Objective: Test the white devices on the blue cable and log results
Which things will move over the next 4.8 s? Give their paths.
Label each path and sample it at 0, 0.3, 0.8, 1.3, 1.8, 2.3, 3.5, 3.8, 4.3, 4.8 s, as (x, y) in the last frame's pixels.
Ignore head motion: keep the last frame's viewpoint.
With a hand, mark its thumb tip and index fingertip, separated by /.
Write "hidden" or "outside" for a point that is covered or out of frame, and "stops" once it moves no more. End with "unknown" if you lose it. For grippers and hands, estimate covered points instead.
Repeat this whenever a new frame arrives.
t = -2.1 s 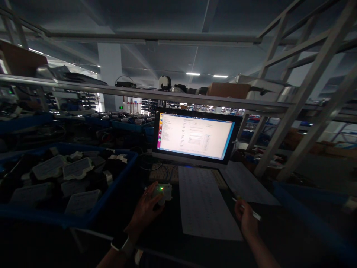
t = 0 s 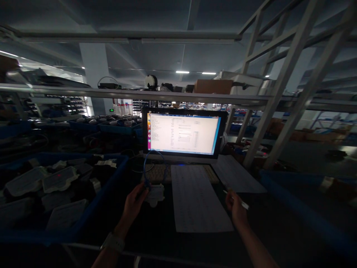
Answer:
white pen: (237, 200) (238, 201) (285, 210) (281, 216) stops
blue cable: (146, 160) (149, 159) (149, 162) (150, 164) (151, 163) (151, 164) (143, 162) (130, 160) (130, 165) (130, 165)
left hand: (148, 189)/(147, 184) (150, 190)/(149, 185) (150, 191)/(149, 186) (149, 191)/(149, 186) (148, 191)/(149, 186) (149, 191)/(149, 187) (142, 189)/(142, 184) (138, 187)/(135, 186) stops
right hand: (231, 190)/(229, 199) (232, 190)/(230, 200) (268, 205)/(272, 202) (267, 212)/(267, 205) stops

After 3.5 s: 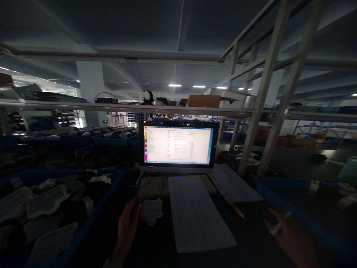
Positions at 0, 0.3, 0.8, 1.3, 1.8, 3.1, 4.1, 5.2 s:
blue cable: (140, 176) (127, 174) (126, 180) stops
left hand: (140, 205)/(139, 200) (135, 204)/(132, 203) stops

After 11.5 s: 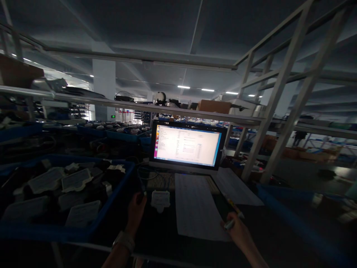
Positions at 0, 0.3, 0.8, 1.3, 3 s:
white pen: (232, 221) (236, 212) (214, 197) (210, 201) (215, 200)
blue cable: (138, 173) (138, 173) (139, 173) (139, 172) (149, 177)
right hand: (221, 219)/(228, 220) (231, 203)/(224, 203) (201, 198)/(202, 202) (199, 202)/(200, 206) (201, 200)/(202, 198)

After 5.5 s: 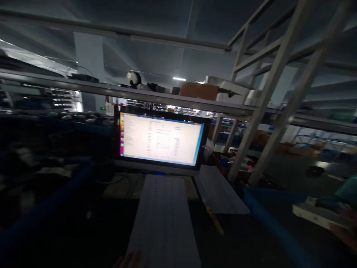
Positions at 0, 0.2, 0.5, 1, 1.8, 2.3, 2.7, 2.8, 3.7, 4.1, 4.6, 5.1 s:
white plastic device: hidden (218, 228) outside (102, 238) (110, 222) (115, 218) (115, 213) stops
white pen: hidden (252, 231) (149, 246) (166, 247) outside (191, 267) (228, 252) (226, 254) (221, 259) stops

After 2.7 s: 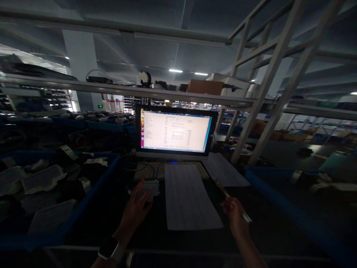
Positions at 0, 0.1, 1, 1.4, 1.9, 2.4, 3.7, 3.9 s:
right hand: (233, 197)/(226, 199) (231, 197)/(224, 200) (229, 198)/(223, 208) stops

